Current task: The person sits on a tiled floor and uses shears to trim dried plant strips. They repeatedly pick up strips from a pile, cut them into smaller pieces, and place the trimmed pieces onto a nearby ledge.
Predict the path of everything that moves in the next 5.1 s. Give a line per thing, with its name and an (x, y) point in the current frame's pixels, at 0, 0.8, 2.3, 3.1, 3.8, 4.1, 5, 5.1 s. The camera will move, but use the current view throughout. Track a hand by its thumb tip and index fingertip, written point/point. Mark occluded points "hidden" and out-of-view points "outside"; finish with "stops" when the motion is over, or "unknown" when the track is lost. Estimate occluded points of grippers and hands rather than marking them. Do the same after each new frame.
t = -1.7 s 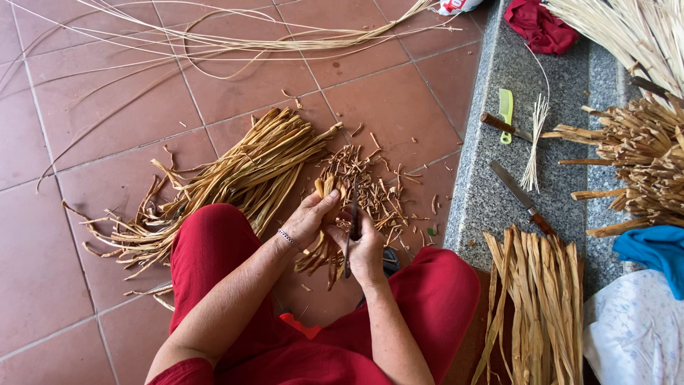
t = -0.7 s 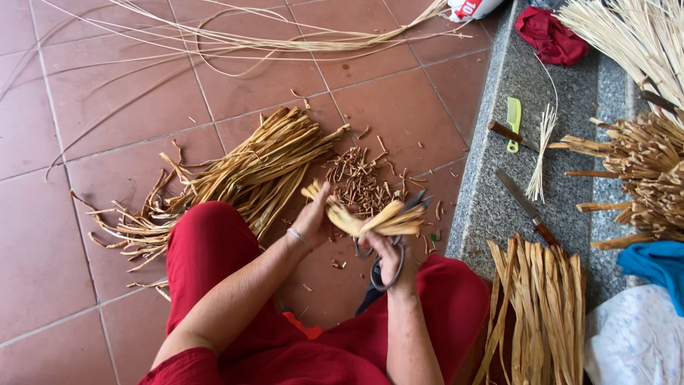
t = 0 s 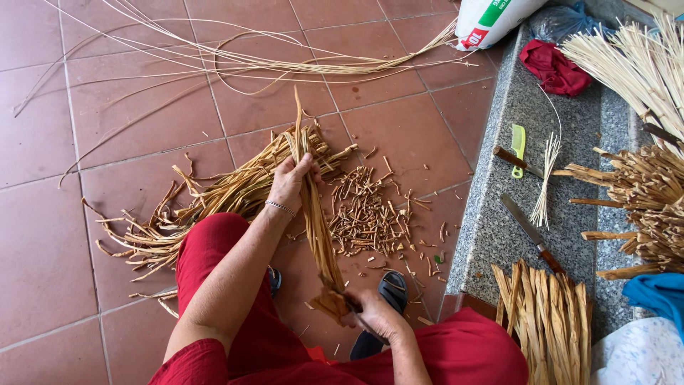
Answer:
black metal shears: (351, 306) (348, 288) (391, 253) (398, 247) (415, 247) (396, 248) (415, 255) (387, 256)
bunch of dried plant strips: (313, 219) (305, 208) (316, 231) (318, 229) (318, 231) (316, 233) (305, 216) (301, 213)
left hand: (306, 155)/(310, 157) (322, 171)/(327, 174) (345, 228)/(350, 224) (343, 229)/(346, 232) (341, 234)/(341, 238) (342, 240)/(344, 239) (331, 214)/(333, 208) (326, 201)/(329, 201)
right hand: (342, 322)/(338, 305) (342, 300)/(344, 281) (381, 240)/(391, 229) (396, 245)/(384, 242) (422, 247)/(396, 242) (405, 250)/(379, 246) (434, 252)/(396, 243) (405, 255)/(370, 253)

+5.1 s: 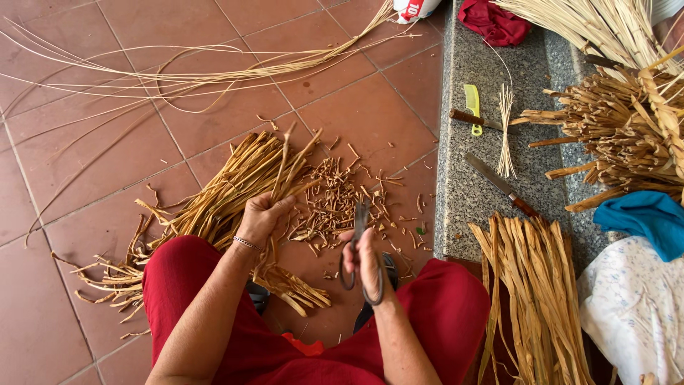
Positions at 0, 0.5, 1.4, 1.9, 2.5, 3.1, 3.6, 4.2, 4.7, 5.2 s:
black metal shears: (360, 237) (343, 244) (348, 235) (352, 233) (377, 214) outside outside hidden hidden (493, 261)
bunch of dried plant strips: (269, 216) (269, 216) (273, 222) (294, 222) (342, 228) outside (561, 366) hidden hidden hidden
left hand: (291, 199)/(294, 198) (288, 199)/(288, 205) (292, 213)/(293, 220) (287, 196)/(312, 189) (314, 214)/(318, 185) (299, 181)/(307, 177) (313, 181)/(319, 180) (275, 164)/(279, 164) (230, 198)/(220, 192) (248, 229)/(204, 202)
right hand: (375, 233)/(344, 239) (352, 237)/(328, 244) (361, 228)/(328, 237) (339, 236)/(335, 235) (362, 202)/(362, 212) outside outside outside unknown

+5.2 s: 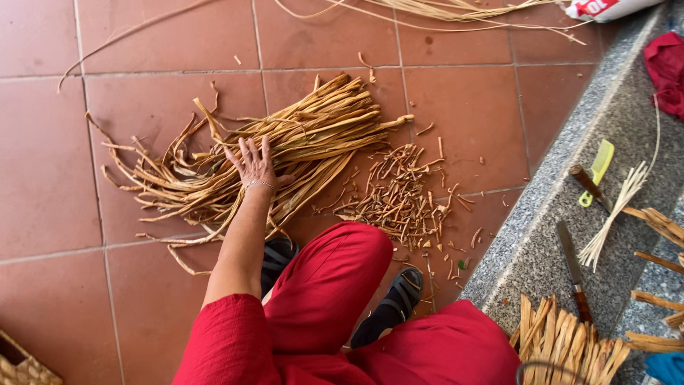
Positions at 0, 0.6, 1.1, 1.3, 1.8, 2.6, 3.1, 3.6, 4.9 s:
black metal shears: (547, 372) (470, 235) (462, 220) (455, 211) (420, 201) (392, 210) (434, 208) (433, 208) (478, 211)
bunch of dried plant strips: hidden hidden hidden hidden hidden hidden hidden (248, 178) (432, 202)
left hand: (297, 180)/(264, 130) (243, 172)/(248, 136) (216, 267)/(211, 225) (232, 198)/(236, 177) (273, 172)/(275, 167) (309, 188)/(311, 166) (80, 211)/(54, 184) (267, 183)/(257, 170) (417, 206)/(443, 187)
right hand: outside/(603, 363) (484, 221)/(456, 219) (471, 212)/(445, 209) (462, 202)/(438, 201) (425, 199)/(402, 195) (397, 198)/(374, 208) (447, 201)/(415, 201) (442, 201)/(416, 200) (462, 179)/(480, 168)

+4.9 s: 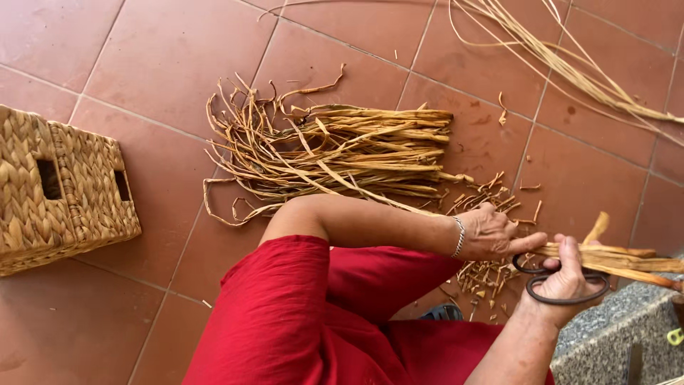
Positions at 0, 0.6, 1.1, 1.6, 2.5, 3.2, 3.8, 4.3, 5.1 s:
black metal shears: (572, 275) (578, 263) (552, 276) (585, 277) (560, 261) (549, 275) (570, 286) (573, 293) (547, 272)
bunch of dried plant strips: (524, 246) (536, 241) (556, 249) (551, 241) (524, 236) (505, 224) (510, 234) (517, 251) (509, 232)
left hand: (505, 243)/(543, 237) (568, 241)/(573, 225) (627, 243)/(632, 231) (607, 226)/(613, 227) (570, 244)/(570, 231) (553, 234)/(557, 230) (551, 239)/(556, 235) (541, 261)/(554, 248) (558, 237)/(550, 233)
right hand: (571, 238)/(594, 236) (547, 246)/(558, 237) (540, 242)/(550, 236) (557, 256)/(559, 247) (530, 249)/(541, 244) (565, 281)/(541, 248) (589, 286)/(560, 256) (567, 271)/(557, 275) (566, 273)/(535, 249)

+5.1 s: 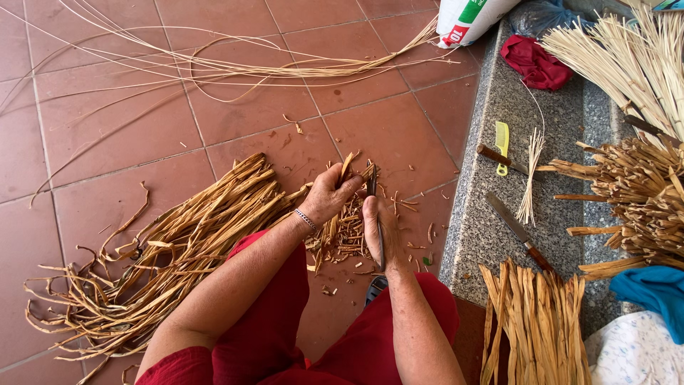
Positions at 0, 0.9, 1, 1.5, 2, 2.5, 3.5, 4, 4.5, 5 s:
black metal shears: (373, 205) (397, 196) (398, 198) (396, 197) (370, 202) (368, 203) (356, 210) (411, 195) (389, 202) (465, 253)
bunch of dried plant strips: (333, 201) (332, 209) (331, 208) (340, 207) (335, 202) (335, 201) (330, 202) (322, 206) (358, 207) (419, 263)
left hand: (359, 179)/(357, 180) (363, 194)/(360, 190) (363, 196)/(363, 175) (362, 192)/(364, 179) (355, 179)/(352, 184) (354, 178)/(354, 186) (350, 179)/(348, 175) (344, 188)/(345, 186) (382, 183)/(387, 167) (324, 245)/(327, 237)
right hand: (375, 198)/(360, 197) (404, 186)/(380, 191) (388, 189)/(379, 189) (378, 193)/(379, 192) (376, 199)/(357, 204) (372, 199)/(353, 201) (373, 195)/(346, 218) (402, 188)/(388, 190) (362, 206)/(367, 199) (434, 249)/(437, 244)

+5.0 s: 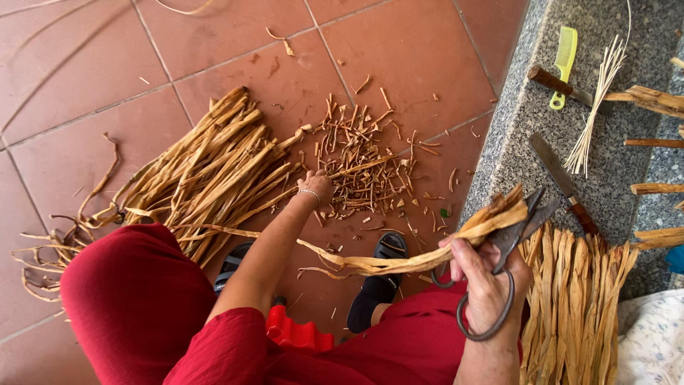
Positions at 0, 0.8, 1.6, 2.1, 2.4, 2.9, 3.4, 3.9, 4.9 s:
black metal shears: (502, 248) (476, 216) (439, 197) (387, 200) (378, 205) (370, 231) (380, 215) (382, 228) (380, 227)
bunch of dried plant strips: (438, 255) (425, 215) (398, 202) (347, 210) (328, 200) (326, 211) (334, 217) (336, 218) (330, 213)
left hand: (329, 196)/(332, 185) (380, 201)/(388, 170) (379, 239)/(375, 216) (357, 199)/(363, 191) (340, 181)/(339, 163) (336, 180)/(340, 155) (350, 196)/(351, 188) (353, 198)/(353, 200) (345, 190)/(345, 178)
right hand: (460, 240)/(465, 231) (456, 203)/(454, 199) (396, 201)/(406, 191) (351, 223)/(367, 179) (351, 213)/(366, 180) (350, 240)/(364, 204) (373, 216)/(368, 192) (373, 223)/(369, 196) (367, 237)/(374, 217)

